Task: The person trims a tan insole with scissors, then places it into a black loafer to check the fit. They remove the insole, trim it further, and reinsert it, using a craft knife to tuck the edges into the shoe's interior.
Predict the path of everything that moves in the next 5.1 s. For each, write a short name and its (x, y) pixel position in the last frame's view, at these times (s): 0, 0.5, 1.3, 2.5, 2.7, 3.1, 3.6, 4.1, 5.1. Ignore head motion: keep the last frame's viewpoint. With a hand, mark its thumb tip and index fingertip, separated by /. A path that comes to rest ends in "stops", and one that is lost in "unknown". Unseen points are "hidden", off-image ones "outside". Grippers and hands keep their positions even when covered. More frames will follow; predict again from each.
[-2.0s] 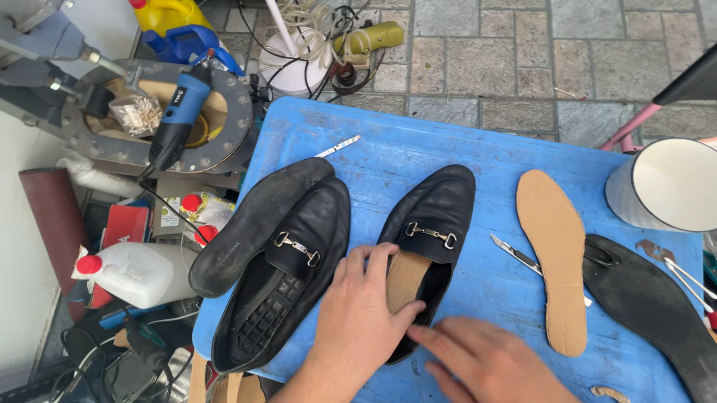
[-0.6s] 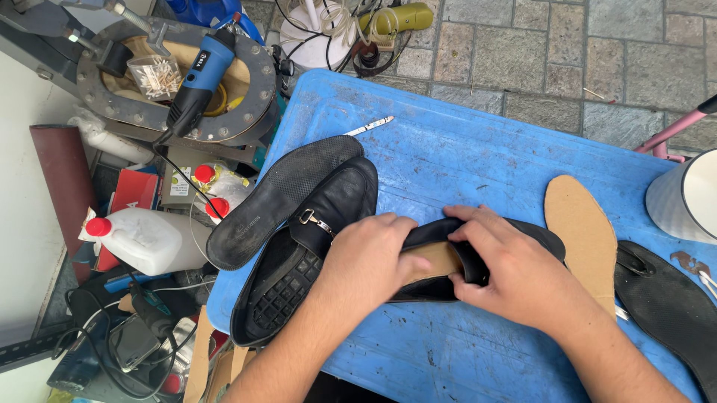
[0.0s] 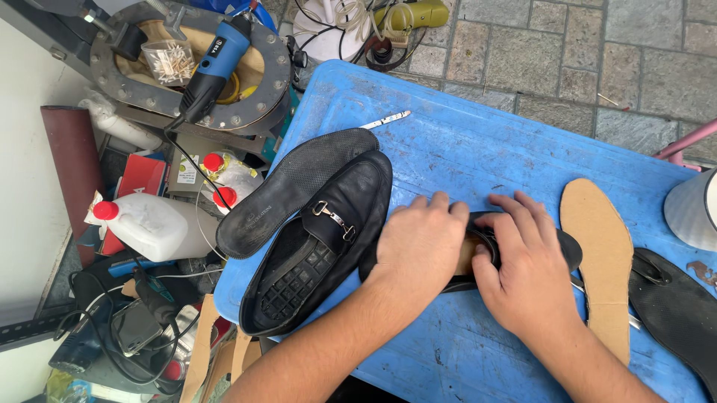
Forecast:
black loafer with metal buckle: (476, 252) (474, 255) (478, 259) (474, 260) (473, 260) (474, 258) (474, 253) (471, 254) (457, 251)
tan insole: (464, 257) (452, 261) (445, 268) (453, 267) (447, 276) (454, 269) (452, 261) (455, 264) (446, 298)
tan insole: (599, 263) (599, 263) (599, 263) (599, 263) (599, 263) (599, 263) (599, 263) (599, 263) (594, 214)
left hand: (451, 235)/(447, 221) (446, 222)/(441, 220) (429, 257)/(446, 227) (442, 255)/(451, 227) (456, 237)/(460, 214) (458, 236)/(461, 219) (445, 290)/(434, 222) (444, 281)/(436, 225) (450, 271)/(405, 207)
right hand: (482, 249)/(484, 220) (479, 283)/(503, 221) (481, 280)/(469, 249) (479, 289)/(482, 248) (469, 283)/(480, 238) (478, 279)/(484, 245) (476, 285)/(467, 242) (480, 280)/(460, 242) (496, 270)/(505, 250)

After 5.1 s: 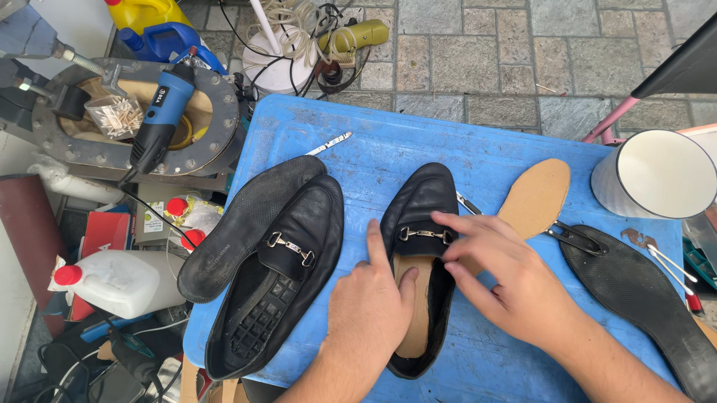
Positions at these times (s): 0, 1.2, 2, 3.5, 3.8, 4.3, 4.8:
black loafer with metal buckle: (419, 257) (421, 235) stops
tan insole: (414, 305) (457, 285) (478, 264) (479, 271) (477, 270) (476, 278) (472, 276)
tan insole: (529, 207) (551, 236) (551, 236) (595, 208) (595, 199) (599, 206) (592, 212)
black thread snips: (576, 238) (576, 236) (537, 247) (535, 245) (534, 231) (531, 245) (527, 234)
left hand: (416, 277)/(366, 222) (424, 306)/(447, 246) (443, 292)/(466, 241) (459, 289)/(472, 245) (453, 290)/(469, 244) (454, 301)/(472, 245) (443, 296)/(463, 248)
right hand: (452, 272)/(455, 251) (574, 251)/(571, 223) (544, 257)/(550, 239) (512, 259)/(519, 247) (511, 247)/(514, 237) (507, 256)/(508, 245) (504, 246)/(506, 236)

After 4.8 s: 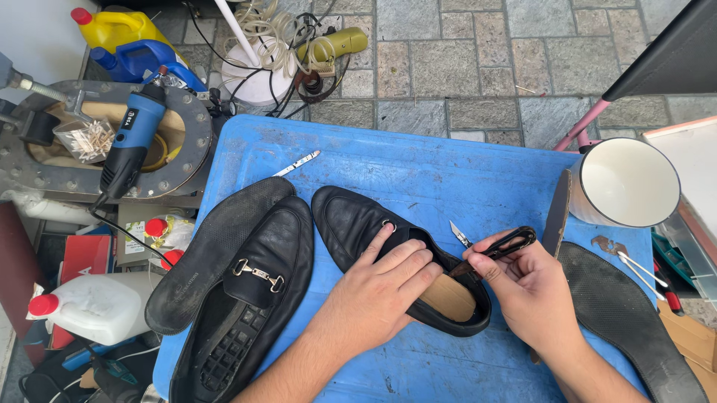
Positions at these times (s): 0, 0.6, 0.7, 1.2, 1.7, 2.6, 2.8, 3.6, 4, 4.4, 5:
tan insole: (555, 229) (555, 229) (555, 228) (545, 226) (531, 241) (527, 225) stops
black thread snips: (497, 249) (494, 256) (493, 250) (494, 298) (484, 321) (506, 257) (504, 260) (508, 286) (516, 277) (513, 283) (506, 264)
left hand: (416, 316)/(433, 268) (414, 301)/(433, 266) (413, 299)/(432, 266) (415, 300)/(433, 269) (416, 303)/(430, 271) (422, 330)/(427, 286) (424, 332)/(426, 291) (418, 310)/(445, 277) (415, 305)/(437, 284) stops
right hand: (477, 261)/(478, 250) (475, 268)/(474, 258) (473, 263)/(473, 250) (459, 296)/(465, 285) (454, 305)/(461, 293) (474, 258)/(479, 250) (478, 268)/(484, 256) (469, 283)/(489, 285) (470, 265)/(485, 278) (485, 303)/(488, 282) (473, 283)/(477, 277)

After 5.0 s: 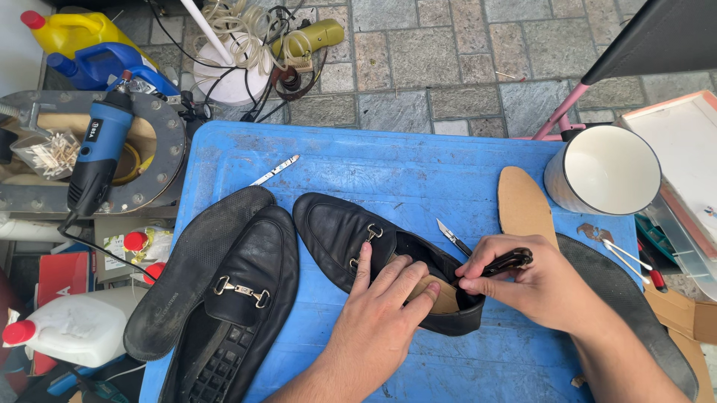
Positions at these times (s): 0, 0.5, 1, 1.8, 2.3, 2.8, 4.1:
black loafer with metal buckle: (385, 257) (383, 258) (380, 261) (384, 260) (386, 259) (391, 264) (392, 304)
tan insole: (440, 294) (432, 291) (421, 289) (431, 293) (432, 290) (448, 287) (472, 283)
black thread snips: (500, 265) (474, 354) (476, 360) (502, 317) (503, 314) (580, 289) (537, 265)
left hand: (411, 313)/(431, 288) (414, 322)/(429, 286) (429, 337)/(431, 285) (425, 329)/(438, 281) (428, 329)/(448, 282) (455, 322)/(462, 271) (479, 319)/(462, 264)
right hand: (467, 287)/(471, 281) (455, 336)/(451, 320) (456, 334)/(452, 320) (477, 325)/(480, 304) (506, 327)/(491, 303) (564, 309)/(568, 273) (505, 280)/(516, 255)

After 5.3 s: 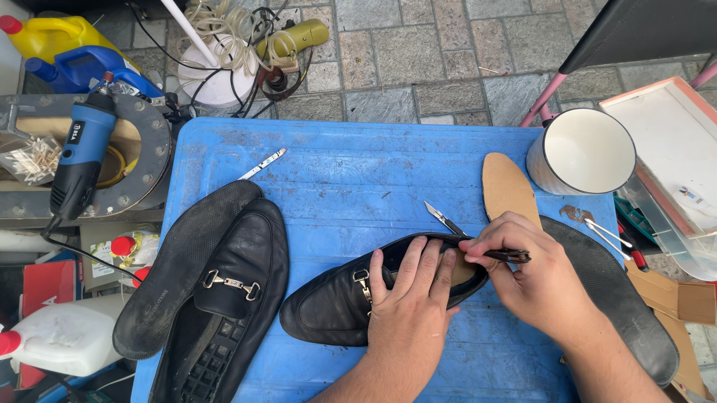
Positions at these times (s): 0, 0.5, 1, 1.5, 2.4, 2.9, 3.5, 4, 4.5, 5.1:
black loafer with metal buckle: (381, 289) (381, 288) (384, 290) (385, 292) (394, 304) (394, 302) (395, 305) (393, 309) (396, 316) (418, 306)
tan insole: (457, 269) (458, 270) (447, 273) (460, 268) (437, 282) (426, 283) (427, 287) (428, 280) (404, 266) (399, 259)
black thread snips: (502, 254) (493, 248) (487, 301) (523, 269) (500, 286) (490, 295) (484, 295) (487, 297) (469, 268) (394, 242)
left hand: (458, 312)/(449, 253) (456, 312)/(447, 254) (449, 302)/(443, 251) (463, 319)/(445, 256) (435, 259)/(430, 234) (420, 270)/(425, 242) (429, 270)/(416, 248) (417, 264)/(407, 248) (383, 258)/(360, 219) (379, 263)/(366, 216)
right hand: (477, 257)/(481, 253) (475, 258)/(474, 249) (470, 285)/(465, 271) (488, 270)/(497, 261) (475, 290)/(472, 274) (472, 291)/(463, 279) (470, 294)/(462, 281) (474, 300)/(472, 278) (460, 286)/(465, 253) (402, 258)/(395, 236)

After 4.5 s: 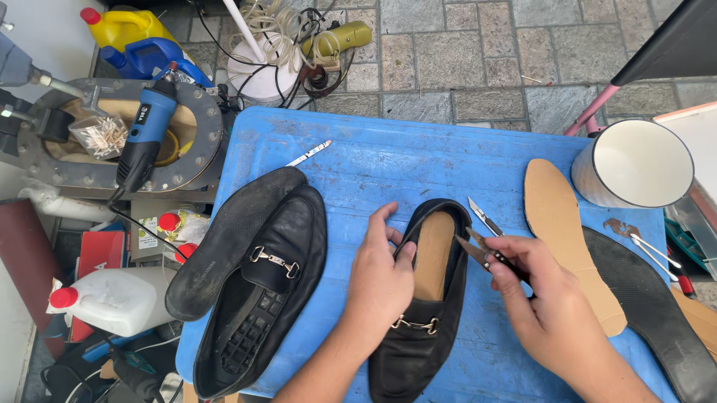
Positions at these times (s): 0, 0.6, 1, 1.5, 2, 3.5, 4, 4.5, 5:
black loafer with metal buckle: (421, 302) (445, 293) (443, 292) (440, 289) (439, 288) (436, 290) (430, 293) stops
black thread snips: (499, 259) (425, 229) (423, 230) (421, 232) (422, 231) (420, 221) (419, 232) (419, 236) (424, 238)
left hand: (412, 245)/(392, 207) (409, 249)/(399, 204) (409, 241)/(398, 200) (408, 241)/(397, 198) (409, 243)/(398, 198) (407, 244)/(400, 197) (406, 242)/(406, 195) (418, 248)/(404, 192) (411, 242)/(406, 189)
right hand: (488, 275)/(496, 243) (432, 245)/(426, 224) (428, 241)/(426, 228) (431, 243)/(429, 234) (424, 238)/(424, 230) (423, 230)/(424, 225) (430, 245)/(423, 233) stops

